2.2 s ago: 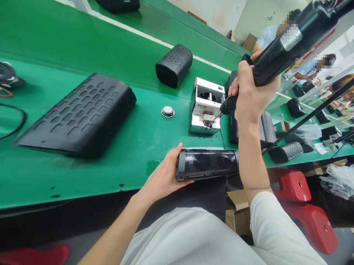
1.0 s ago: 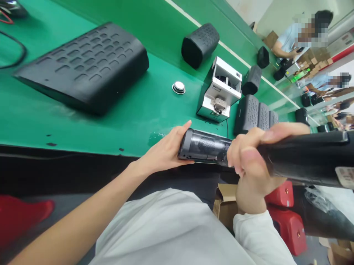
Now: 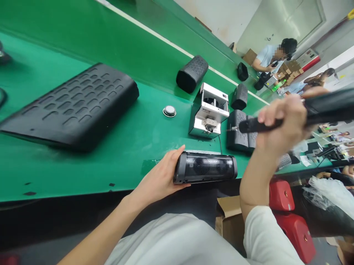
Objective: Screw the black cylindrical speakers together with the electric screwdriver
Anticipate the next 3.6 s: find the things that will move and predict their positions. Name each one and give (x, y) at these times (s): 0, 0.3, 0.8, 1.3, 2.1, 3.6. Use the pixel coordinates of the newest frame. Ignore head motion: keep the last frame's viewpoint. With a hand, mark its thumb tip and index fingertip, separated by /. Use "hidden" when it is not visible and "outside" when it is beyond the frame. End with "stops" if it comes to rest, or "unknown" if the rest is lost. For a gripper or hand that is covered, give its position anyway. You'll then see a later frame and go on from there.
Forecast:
black electric screwdriver: (301, 114) (276, 84) (308, 165) (307, 166) (305, 167) (270, 91)
right hand: (294, 92)/(314, 97) (269, 73)/(260, 80) (323, 132)/(319, 154) unknown

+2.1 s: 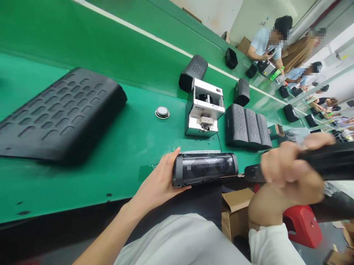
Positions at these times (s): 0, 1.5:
black electric screwdriver: (310, 164) (267, 78)
right hand: (286, 159)/(310, 150) (232, 70)/(243, 76)

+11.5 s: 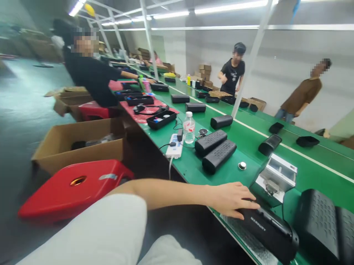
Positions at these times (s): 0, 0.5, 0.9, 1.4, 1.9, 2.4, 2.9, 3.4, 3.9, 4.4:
black electric screwdriver: hidden hidden hidden (344, 171) (328, 156) (325, 153) (319, 153) (319, 160) (284, 160) (267, 158)
black cylindrical speaker: (267, 228) (249, 216) (260, 232) (252, 229) (252, 229) (252, 229) (252, 231) (253, 228) (253, 227) (246, 229)
left hand: (244, 226)/(258, 208) (230, 247)/(246, 195) (234, 241)/(242, 190) (230, 231)/(240, 190) (230, 230)/(240, 189) (229, 229)/(241, 189) (228, 232)/(240, 189) (232, 233)/(241, 187) (233, 234)/(241, 189) (231, 223)/(237, 197)

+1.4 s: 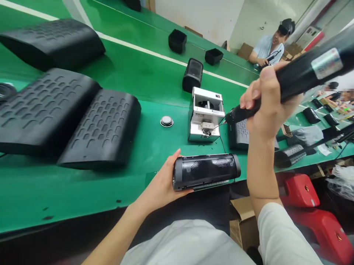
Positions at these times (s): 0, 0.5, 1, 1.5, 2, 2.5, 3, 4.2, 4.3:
black electric screwdriver: (290, 81) (267, 64) (261, 60) (254, 62) (259, 75) (228, 98) (192, 100) (288, 69) (281, 69)
right hand: (266, 62)/(263, 78) (236, 48)/(240, 67) (228, 46)/(237, 62) (224, 56)/(230, 64) (228, 71)/(240, 72) unknown

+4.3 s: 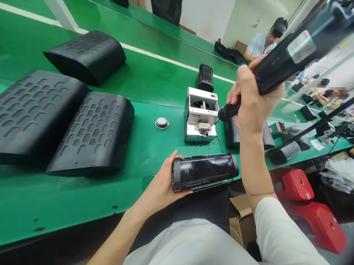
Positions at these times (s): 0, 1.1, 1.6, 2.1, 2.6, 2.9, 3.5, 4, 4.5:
black electric screwdriver: (274, 70) (258, 85) (256, 77) (219, 120) (216, 116) (297, 82) (259, 72) (254, 90) (257, 65)
black cylindrical speaker: (205, 172) (206, 171) (206, 171) (197, 175) (198, 175) (205, 172) (206, 172) (216, 169) (206, 171)
left hand: (189, 188)/(177, 152) (189, 187)/(178, 152) (187, 187)/(179, 154) (183, 183)/(176, 158) (185, 182)/(177, 155) (188, 186)/(178, 152) (188, 187)/(178, 151) (197, 191)/(184, 148) (189, 187)/(178, 151)
right hand: (248, 46)/(245, 71) (224, 69)/(238, 71) (200, 75)/(221, 79) (163, 123)/(200, 133) (166, 123)/(194, 121) (256, 58)/(256, 71) (230, 61)/(232, 72) (236, 72)/(249, 69) (228, 53)/(234, 68)

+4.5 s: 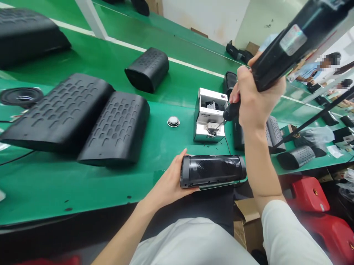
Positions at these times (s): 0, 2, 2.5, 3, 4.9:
black electric screwdriver: (271, 65) (277, 123) (273, 127) (344, 87) (313, 103)
right hand: (242, 53)/(246, 69) (247, 117)/(254, 127) (250, 121)/(254, 130) (290, 75)/(296, 80) (301, 93)/(309, 97)

